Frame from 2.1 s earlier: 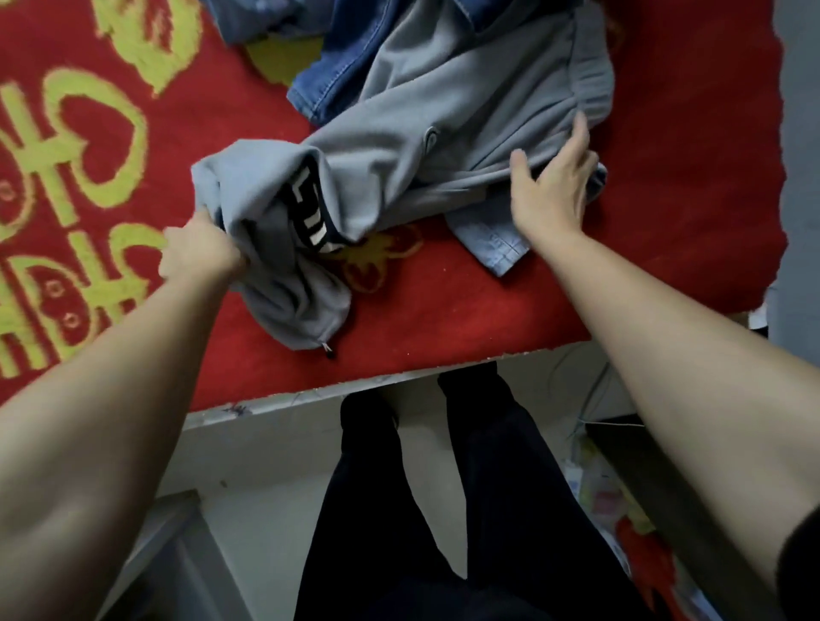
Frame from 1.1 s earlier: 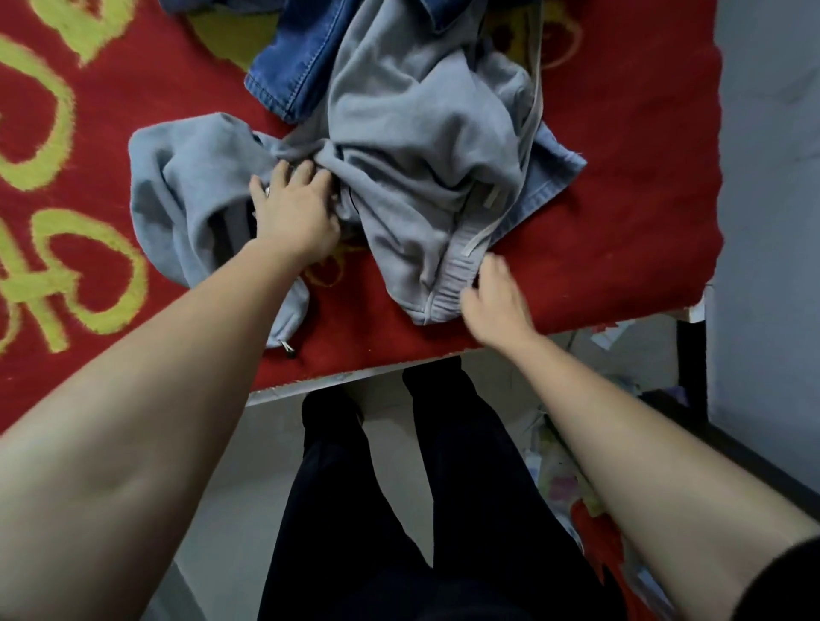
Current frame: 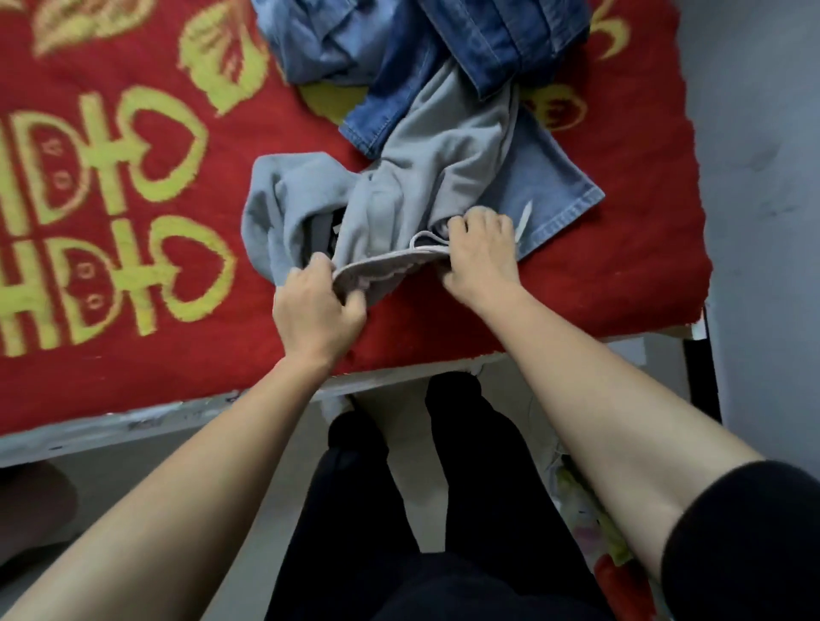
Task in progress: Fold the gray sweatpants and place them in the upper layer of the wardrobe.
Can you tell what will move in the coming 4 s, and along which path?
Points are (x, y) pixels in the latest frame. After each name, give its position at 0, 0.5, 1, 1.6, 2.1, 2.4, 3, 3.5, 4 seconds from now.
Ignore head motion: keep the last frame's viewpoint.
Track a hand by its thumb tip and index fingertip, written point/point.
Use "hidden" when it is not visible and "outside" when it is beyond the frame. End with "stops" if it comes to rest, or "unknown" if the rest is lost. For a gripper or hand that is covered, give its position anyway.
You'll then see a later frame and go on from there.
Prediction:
gray sweatpants: (397, 192) (167, 253) hidden hidden hidden hidden hidden hidden hidden
left hand: (351, 284)/(331, 286) outside unknown
right hand: (446, 265)/(459, 233) (394, 223)/(432, 182) unknown

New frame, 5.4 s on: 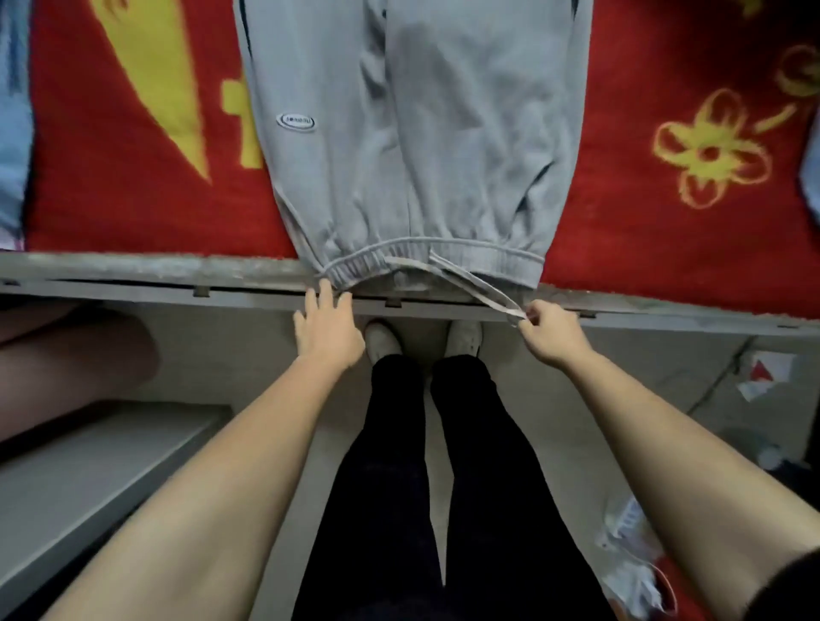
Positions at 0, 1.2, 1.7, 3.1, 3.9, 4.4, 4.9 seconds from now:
gray sweatpants: (416, 109) (422, 151) (426, 168) (435, 152) (351, 119) (347, 137) (362, 156)
left hand: (353, 326)/(343, 291) (349, 285)/(332, 246) (396, 277)/(385, 243) (539, 258)/(519, 262) (322, 269)/(318, 265) (329, 253)/(316, 273) (336, 275)/(328, 286)
right hand: (520, 322)/(522, 326) (547, 248)/(559, 229) (511, 247)/(543, 203) (582, 138)/(565, 131) (296, 150)/(295, 116) (401, 173)/(448, 167) (430, 215)/(440, 197)

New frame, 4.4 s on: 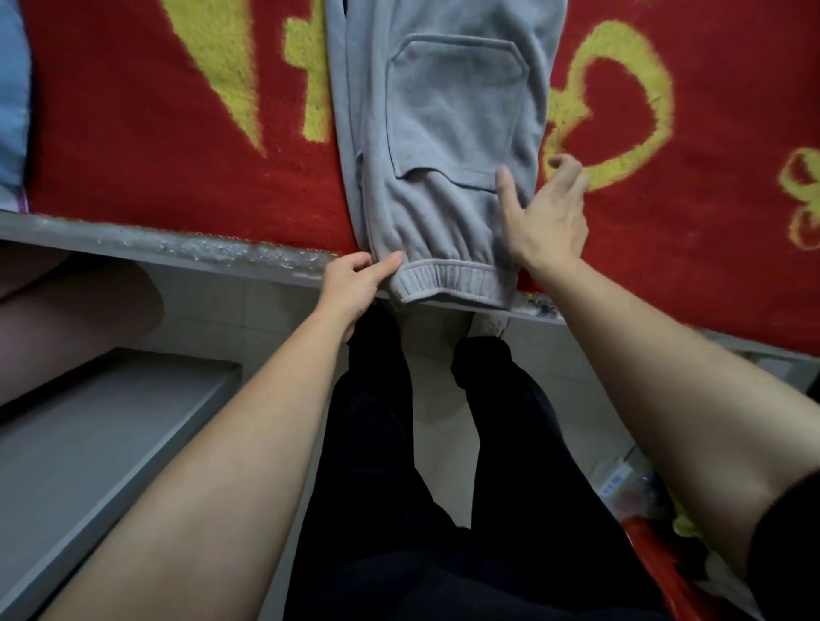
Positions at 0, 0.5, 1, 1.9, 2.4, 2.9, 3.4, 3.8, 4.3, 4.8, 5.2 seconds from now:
gray sweatpants: (446, 115) (452, 137) (452, 69) outside outside outside outside outside outside outside outside
left hand: (404, 256)/(385, 275) (404, 276)/(388, 282) (369, 48)/(360, 63) outside outside outside outside outside outside outside outside
right hand: (505, 171)/(554, 165) (522, 221)/(533, 197) (501, 91)/(496, 32) outside outside outside outside outside outside outside outside

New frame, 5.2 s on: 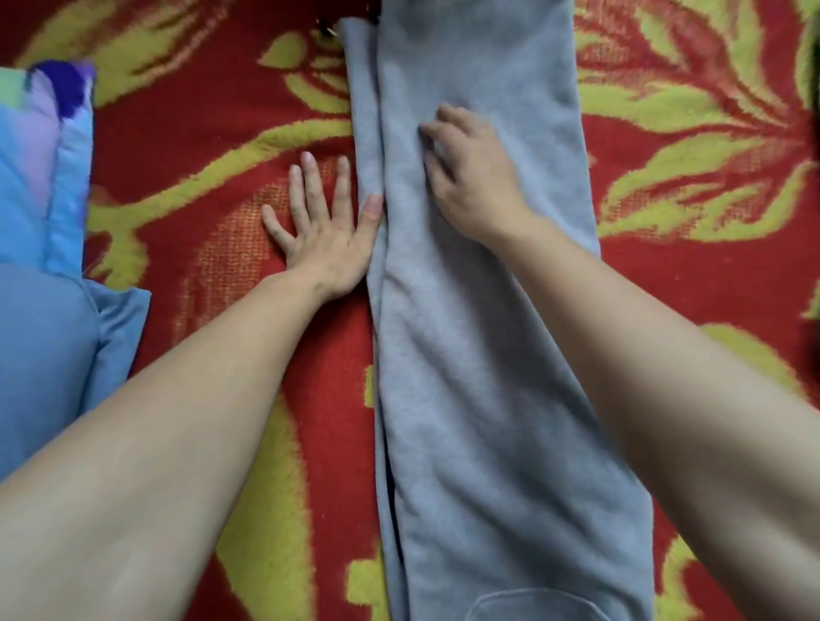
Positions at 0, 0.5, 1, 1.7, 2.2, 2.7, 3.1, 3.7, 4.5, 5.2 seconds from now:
gray sweatpants: (493, 339) (492, 347) (486, 334) (486, 320) (489, 368) (530, 503) (558, 524) (542, 466) (522, 516) (504, 470)
left hand: (375, 196)/(342, 159) (341, 212)/(322, 160) (342, 211)/(322, 160) (341, 213)/(324, 164) (358, 140)/(244, 104) (468, 207)/(413, 55) (514, 308)/(532, 260) (418, 81)/outside (444, 389)/(426, 377) (458, 303)/(431, 241)
right hand: (436, 151)/(433, 124) (396, 103)/(396, 98) (359, 87)/(358, 36) (463, 34)/(471, 53) (560, 22)/(505, 10) outside/(791, 161) outside outside (592, 375)/(596, 356) (509, 328)/(531, 259)

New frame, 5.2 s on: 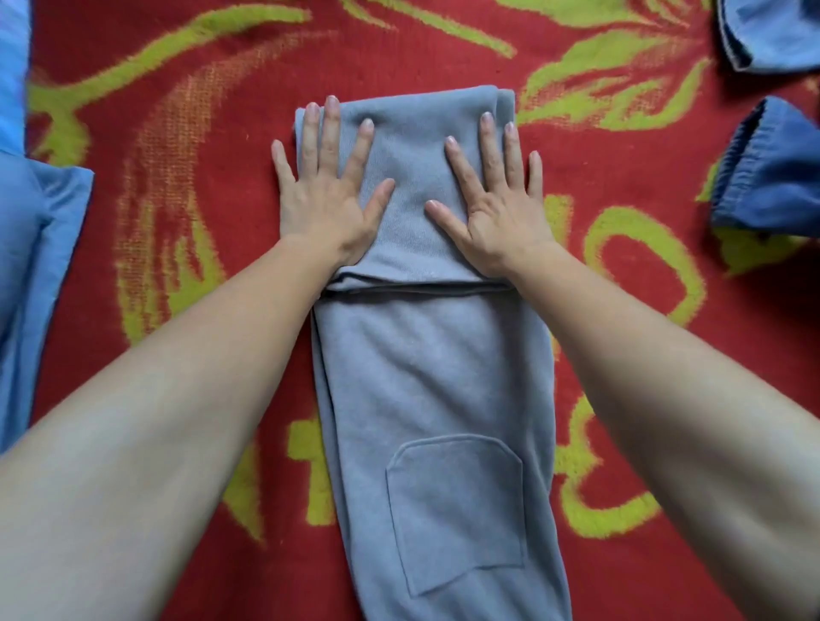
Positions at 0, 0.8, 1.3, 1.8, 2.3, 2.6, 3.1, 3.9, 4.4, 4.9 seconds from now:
gray sweatpants: (433, 339) (431, 345) (451, 468) (452, 486) (463, 484) (465, 383) (468, 372) (479, 530) (466, 498) (477, 514)
left hand: (386, 180)/(361, 121) (353, 192)/(353, 173) (345, 362)/(337, 314) (345, 476)/(311, 440) (404, 416)/(386, 389) (402, 297)/(381, 271) (401, 263)/(392, 237) outside/(376, 612) (456, 573)/(445, 477) (456, 525)/(444, 445)
right hand: (433, 203)/(455, 143) (479, 163)/(475, 149) (554, 334)/(561, 296) (585, 453)/(578, 445) (522, 410)/(513, 394) (541, 327)/(546, 303) (564, 284)/(553, 262) (636, 585)/(612, 570) (499, 547)/(520, 468) (522, 568)/(629, 544)

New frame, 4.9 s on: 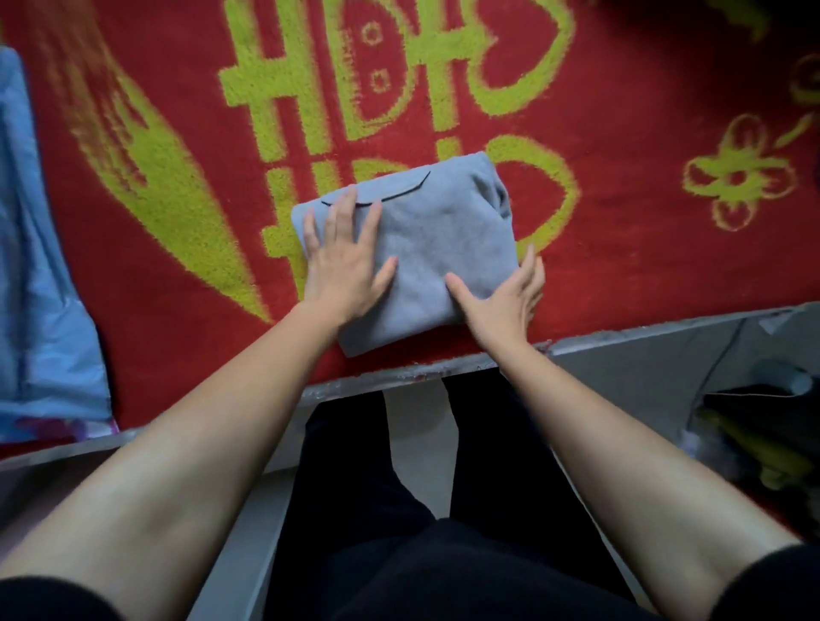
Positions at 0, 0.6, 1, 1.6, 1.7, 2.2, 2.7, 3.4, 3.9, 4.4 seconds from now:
gray sweatpants: (410, 250) (423, 241) (420, 242) (489, 172) (523, 211) hidden hidden outside hidden hidden
left hand: (394, 257)/(372, 203) (393, 242)/(351, 243) (392, 248)/(368, 236) (382, 276)/(202, 138) (380, 353)/(147, 193) unknown
right hand: (449, 277)/(529, 248) (469, 213)/(485, 209) (453, 246)/(462, 245) (619, 218)/outside (680, 248)/outside unknown

